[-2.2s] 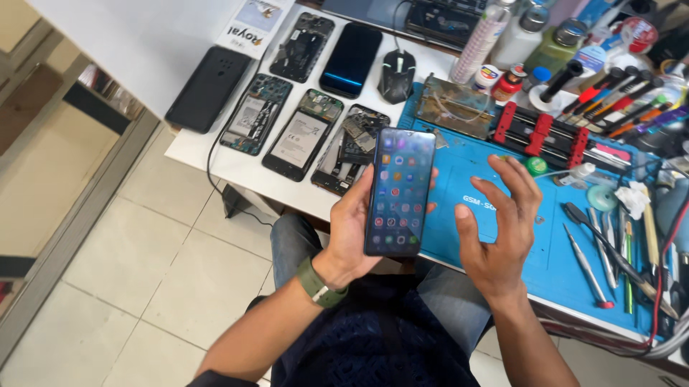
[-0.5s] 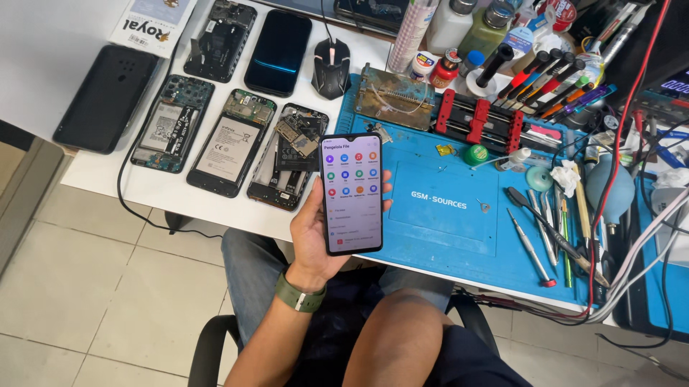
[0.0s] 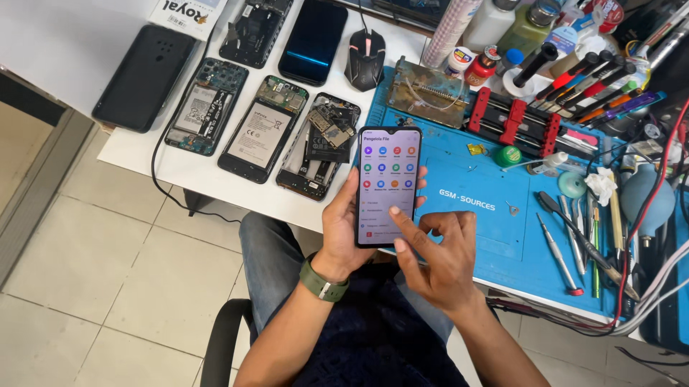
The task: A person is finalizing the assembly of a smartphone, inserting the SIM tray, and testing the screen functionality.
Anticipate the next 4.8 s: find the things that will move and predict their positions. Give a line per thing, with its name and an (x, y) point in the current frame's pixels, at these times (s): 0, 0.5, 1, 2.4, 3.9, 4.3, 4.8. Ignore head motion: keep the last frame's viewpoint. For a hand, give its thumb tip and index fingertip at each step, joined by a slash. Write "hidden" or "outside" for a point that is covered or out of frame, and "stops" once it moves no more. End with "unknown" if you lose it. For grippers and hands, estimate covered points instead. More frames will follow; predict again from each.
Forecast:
dark blue smartphone: (388, 187) (386, 190) (390, 191) (403, 193) stops
left hand: (357, 169)/(404, 161) (355, 168)/(396, 160) (360, 178)/(394, 169) (370, 183)/(408, 170) (370, 188)/(408, 176) (375, 178)/(418, 167) (369, 185)/(420, 172)
right hand: (401, 247)/(395, 219) (444, 234)/(439, 213) (408, 228)/(421, 180) (413, 210)/(437, 164) (416, 220)/(424, 183) (442, 231)/(450, 202) (421, 273)/(413, 251)

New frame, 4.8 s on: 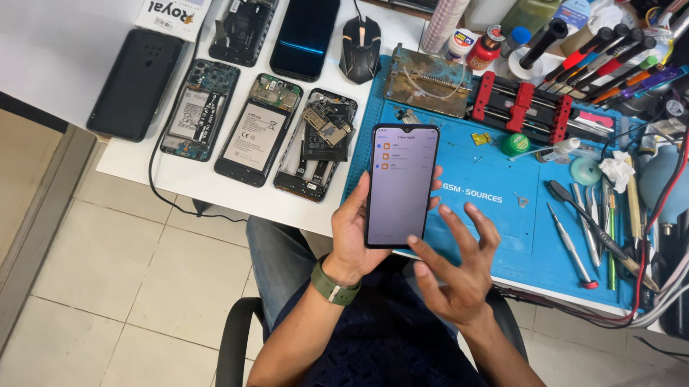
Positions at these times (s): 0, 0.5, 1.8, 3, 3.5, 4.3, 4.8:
dark blue smartphone: (402, 186) (402, 187) (400, 188) (276, 179) (296, 202) (321, 206) (340, 209)
left hand: (366, 180)/(420, 164) (367, 180)/(420, 164) (368, 180)/(422, 164) (237, 195)/(294, 145) (255, 216)/(293, 170) (282, 220)/(326, 181) (309, 214)/(354, 183)
right hand: (423, 268)/(415, 245) (432, 265)/(426, 240) (446, 264)/(442, 243) (451, 239)/(445, 218) (402, 152)/(405, 127) (400, 155)/(390, 129) (404, 156)/(393, 128)

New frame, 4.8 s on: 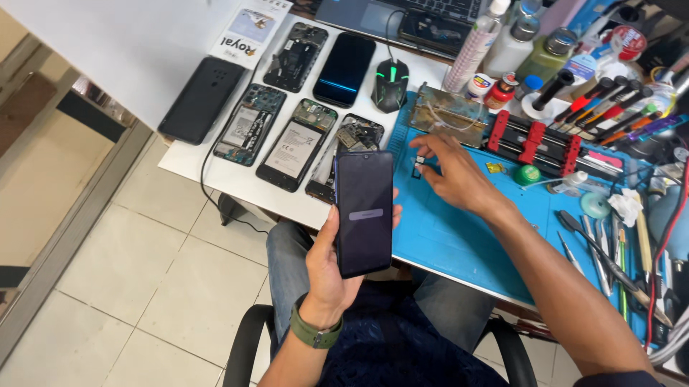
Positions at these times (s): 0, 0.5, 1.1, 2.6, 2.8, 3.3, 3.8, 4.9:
dark blue smartphone: (364, 213) (439, 241) (437, 241) (435, 235) stops
small SIM card tray: (419, 166) (419, 166) (419, 166) (416, 163) (417, 163) (428, 142) (421, 139) (409, 169)
left hand: (338, 212)/(379, 190) (445, 221)/(416, 214) (439, 228)/(420, 206) (418, 174)/(416, 161) (420, 172)/(418, 161) (425, 145)/(423, 139) (420, 139)/(414, 137) (416, 168)/(418, 175)
right hand: (423, 177)/(414, 151) (441, 158)/(414, 145) (438, 155)/(412, 136) (439, 164)/(426, 134) (434, 169)/(423, 139) (438, 153)/(437, 126) (436, 142)/(430, 139) (427, 167)/(417, 170)

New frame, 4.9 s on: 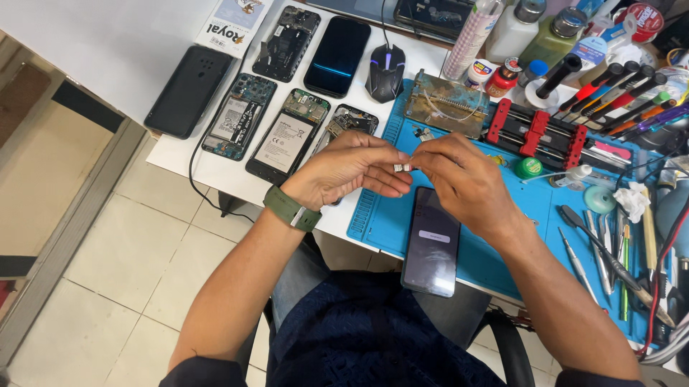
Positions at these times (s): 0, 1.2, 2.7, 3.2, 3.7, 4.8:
small SIM card tray: (403, 168) (282, 204) (121, 312) (172, 291) (181, 232) (306, 232)
left hand: (410, 166)/(413, 173) (275, 209)/(289, 207) (110, 330)/(131, 322) (162, 302)/(182, 296) (164, 245)/(187, 241) (288, 252)/(301, 250)
right hand: (422, 164)/(412, 168) (377, 296)/(371, 292) (301, 152)/(295, 153) (292, 159)/(308, 147) (306, 145)/(325, 125) (315, 242)/(320, 221)

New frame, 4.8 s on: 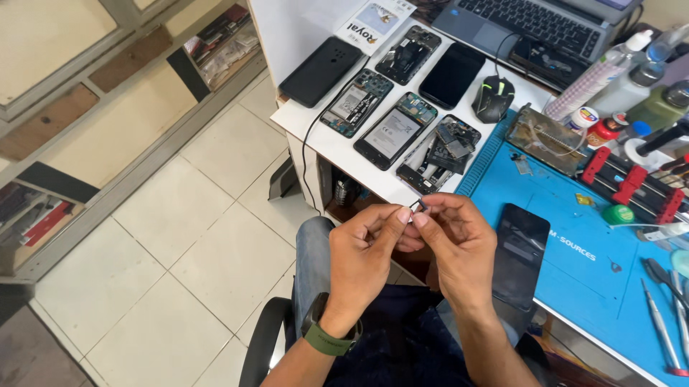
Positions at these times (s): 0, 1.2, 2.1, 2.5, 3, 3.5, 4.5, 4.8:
dark blue smartphone: (518, 256) (518, 256) (518, 256) (518, 256) (518, 256) (516, 252) (500, 276) (495, 278)
small SIM card tray: (416, 209) (499, 188) (477, 170) (463, 167) (460, 161) (546, 183) (561, 251) (560, 254)
left hand: (407, 217)/(415, 219) (489, 188)/(494, 197) (473, 177)/(465, 196) (457, 175)/(450, 192) (456, 177)/(451, 189) (528, 211)/(506, 211) (488, 269)/(519, 259) (482, 271)/(513, 258)
right hand: (416, 221)/(426, 204) (509, 192)/(509, 187) (472, 187)/(476, 165) (460, 176)/(465, 159) (459, 182)/(468, 155) (538, 197)/(553, 171) (565, 269)/(563, 240) (562, 274)/(557, 246)

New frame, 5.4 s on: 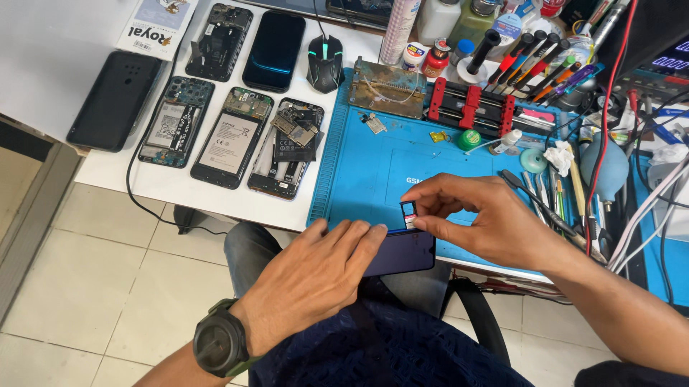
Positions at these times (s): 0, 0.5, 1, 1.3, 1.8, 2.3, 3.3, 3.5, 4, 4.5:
dark blue smartphone: (383, 254) (382, 250) (382, 248) (387, 224) (345, 184) (338, 162) (330, 188) (336, 194) (332, 204) (320, 201)
left hand: (350, 273)/(379, 232) (350, 285)/(376, 230) (350, 287)/(372, 229) (380, 268)/(380, 201) (299, 170)/(363, 148) (292, 149)/(356, 120) (285, 177)/(351, 150) (293, 184)/(355, 158) (289, 198)/(355, 174) (276, 195)/(335, 167)
right hand: (416, 231)/(402, 208) (416, 230)/(399, 214) (419, 229)/(397, 216) (399, 185)/(377, 154) (399, 151)/(386, 120) (368, 272)/(367, 237) (370, 297)/(351, 267) (363, 272)/(349, 233) (361, 212)/(346, 147) (374, 281)/(346, 250)

